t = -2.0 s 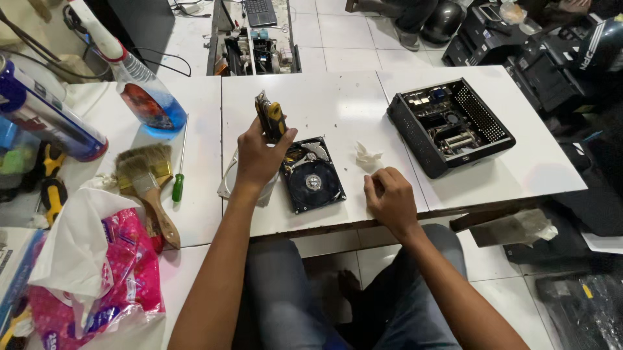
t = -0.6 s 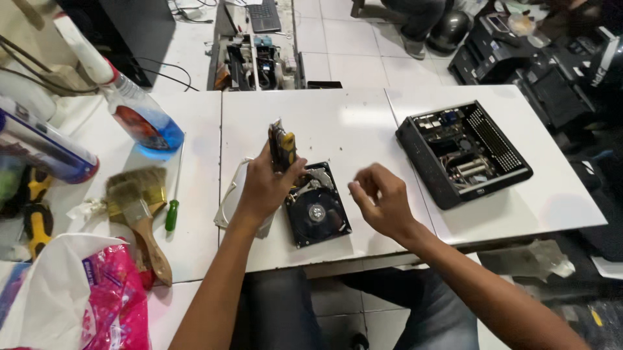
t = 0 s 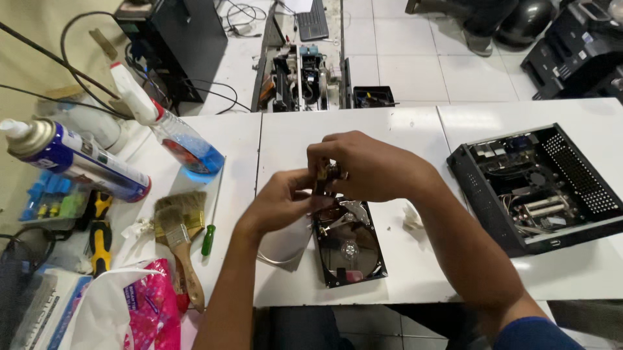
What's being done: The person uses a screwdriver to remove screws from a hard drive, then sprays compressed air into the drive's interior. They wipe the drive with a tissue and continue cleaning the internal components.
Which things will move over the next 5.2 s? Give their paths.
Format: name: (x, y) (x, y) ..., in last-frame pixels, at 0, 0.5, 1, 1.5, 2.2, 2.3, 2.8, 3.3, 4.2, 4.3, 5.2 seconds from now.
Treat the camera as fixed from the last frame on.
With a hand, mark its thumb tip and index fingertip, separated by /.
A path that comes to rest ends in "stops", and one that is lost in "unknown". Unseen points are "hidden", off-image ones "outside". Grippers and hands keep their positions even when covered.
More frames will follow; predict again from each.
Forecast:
yellow and black folding screwdriver set: (326, 177) (318, 179) (329, 170) (347, 173) (328, 197) (327, 200) (328, 200) (336, 205) (347, 174) stops
left hand: (333, 202)/(334, 188) (334, 210)/(314, 181) (324, 205)/(324, 198) (322, 205)/(327, 198) (316, 205)/(319, 199) (314, 206)/(319, 200) (320, 206)/(321, 199) (320, 205)/(321, 194) (323, 202)/(330, 194) stops
right hand: (330, 186)/(311, 164) (305, 199)/(301, 168) (321, 173)/(321, 157) (333, 180)/(337, 164) (316, 208)/(316, 192) (315, 210)/(315, 197) (318, 210)/(315, 195) (327, 220)/(321, 202) (338, 184)/(333, 162) (336, 181)/(333, 157) (332, 179)/(331, 161)

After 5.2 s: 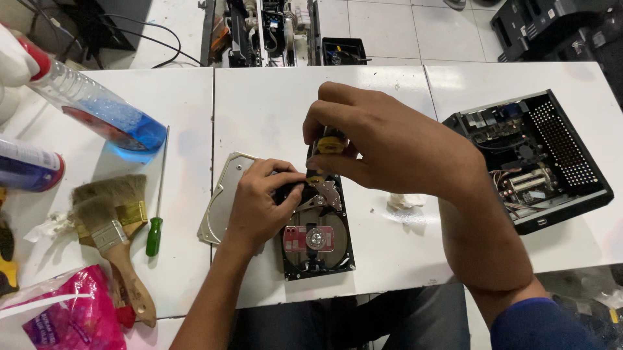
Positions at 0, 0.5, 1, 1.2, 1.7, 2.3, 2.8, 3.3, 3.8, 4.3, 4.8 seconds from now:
yellow and black folding screwdriver set: (327, 153) (333, 165) (334, 196) (332, 202) (330, 207) (323, 165) (330, 151) (312, 164) (324, 163) (319, 158) (308, 161)
left hand: (300, 185)/(305, 177) (300, 183)/(309, 178) (301, 184)/(309, 177) (301, 185)/(310, 176) (300, 181)/(311, 175) (318, 187)/(324, 162) (319, 184)/(316, 146) (289, 180)/(298, 173) (293, 180)/(302, 173) (297, 182)/(303, 177) (299, 183)/(305, 177)
right hand: (312, 164)/(311, 139) (318, 186)/(317, 171) (331, 211)/(328, 208) (327, 220)/(325, 220) (335, 227)/(334, 233) (307, 190)/(297, 163) (316, 167)/(318, 146) (301, 172)/(307, 171) (320, 174)/(295, 150) (324, 177)/(311, 144) (294, 164)/(293, 140)

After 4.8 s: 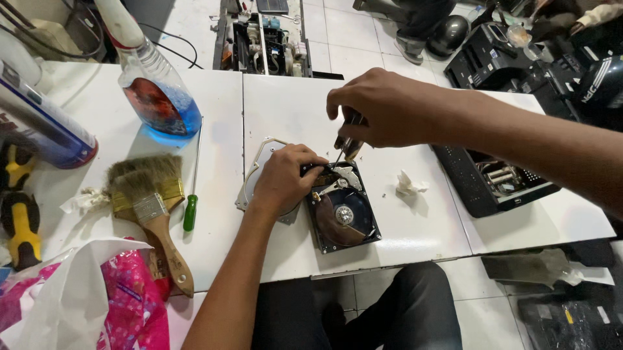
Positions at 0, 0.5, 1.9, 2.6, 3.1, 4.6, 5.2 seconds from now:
yellow and black folding screwdriver set: (352, 133) (351, 126) (349, 141) (357, 137) (352, 134) (407, 159) (406, 159)
left hand: (322, 171)/(327, 166) (319, 167)/(327, 163) (322, 168)/(326, 163) (321, 168)/(326, 162) (322, 169)/(326, 163) (350, 184)/(357, 182) (354, 186)/(359, 185)
right hand: (343, 134)/(339, 118) (352, 135)/(348, 122) (340, 127)/(359, 124) (359, 154)/(350, 136) (349, 136)/(350, 125) (408, 166)/(402, 154) (407, 163)/(397, 151)

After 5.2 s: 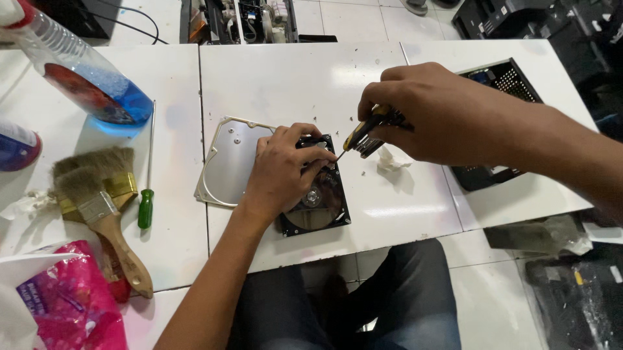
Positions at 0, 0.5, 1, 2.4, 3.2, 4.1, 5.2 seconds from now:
yellow and black folding screwdriver set: (375, 131) (372, 124) (351, 128) (372, 108) (349, 71) (319, 89) (338, 107)
open black hard drive: (311, 187) (313, 186) (312, 185) (324, 183) (320, 182) (316, 191) (315, 191)
left hand: (328, 163)/(333, 162) (326, 160)/(333, 161) (320, 162)/(332, 156) (335, 165)/(336, 169) (326, 143)/(311, 164) (315, 144)/(308, 145) (317, 143)/(320, 137)
right hand: (375, 136)/(365, 122) (375, 127)/(364, 117) (349, 126)/(347, 116) (357, 95)/(341, 89) (324, 100)/(323, 64) (303, 114)/(300, 88) (336, 103)/(329, 93)

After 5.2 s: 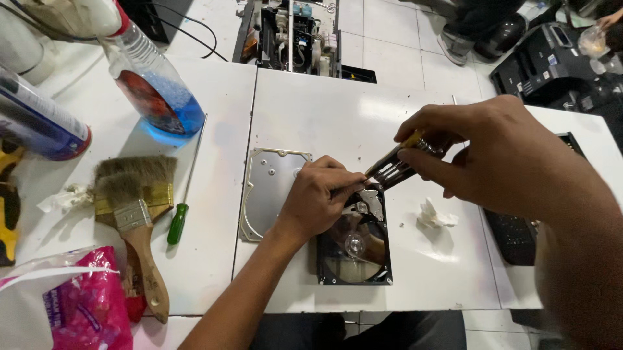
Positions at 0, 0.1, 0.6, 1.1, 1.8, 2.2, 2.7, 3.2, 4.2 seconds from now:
yellow and black folding screwdriver set: (407, 160) (406, 163) (405, 166) (402, 164) (396, 161) (390, 158) (394, 168) (386, 172) (384, 167)
left hand: (364, 186)/(368, 180) (358, 189)/(366, 177) (361, 200)/(369, 174) (350, 202)/(368, 176) (346, 198)/(368, 176) (346, 198)/(366, 177) (345, 198)/(364, 177) (347, 197)/(366, 178) (348, 194)/(363, 174)
right hand: (407, 157)/(398, 144) (405, 166)/(399, 153) (441, 153)/(404, 163) (400, 179)/(386, 143) (391, 177)/(384, 154) (359, 149)/(390, 136) (399, 191)/(398, 162) (365, 157)/(381, 131) (392, 170)/(395, 161)

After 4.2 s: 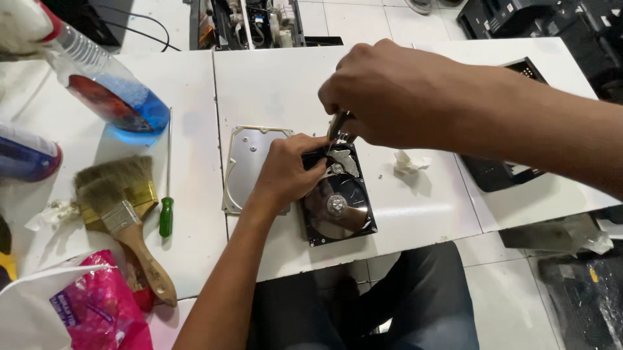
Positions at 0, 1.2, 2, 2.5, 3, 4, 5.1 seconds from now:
yellow and black folding screwdriver set: (343, 124) (413, 130) (410, 143) (407, 140) (406, 139) hidden (384, 134)
left hand: (322, 160)/(332, 138) (344, 172)/(348, 160) (344, 169)/(349, 160) (344, 168)/(349, 160) (345, 168)/(349, 160) (346, 170)/(344, 153) (361, 163)/(360, 167)
right hand: (350, 126)/(351, 117) (426, 147)/(397, 124) (421, 160)/(390, 139) (421, 156)/(388, 137) (419, 156)/(388, 137) (377, 155)/(358, 168) (374, 136)/(383, 123)

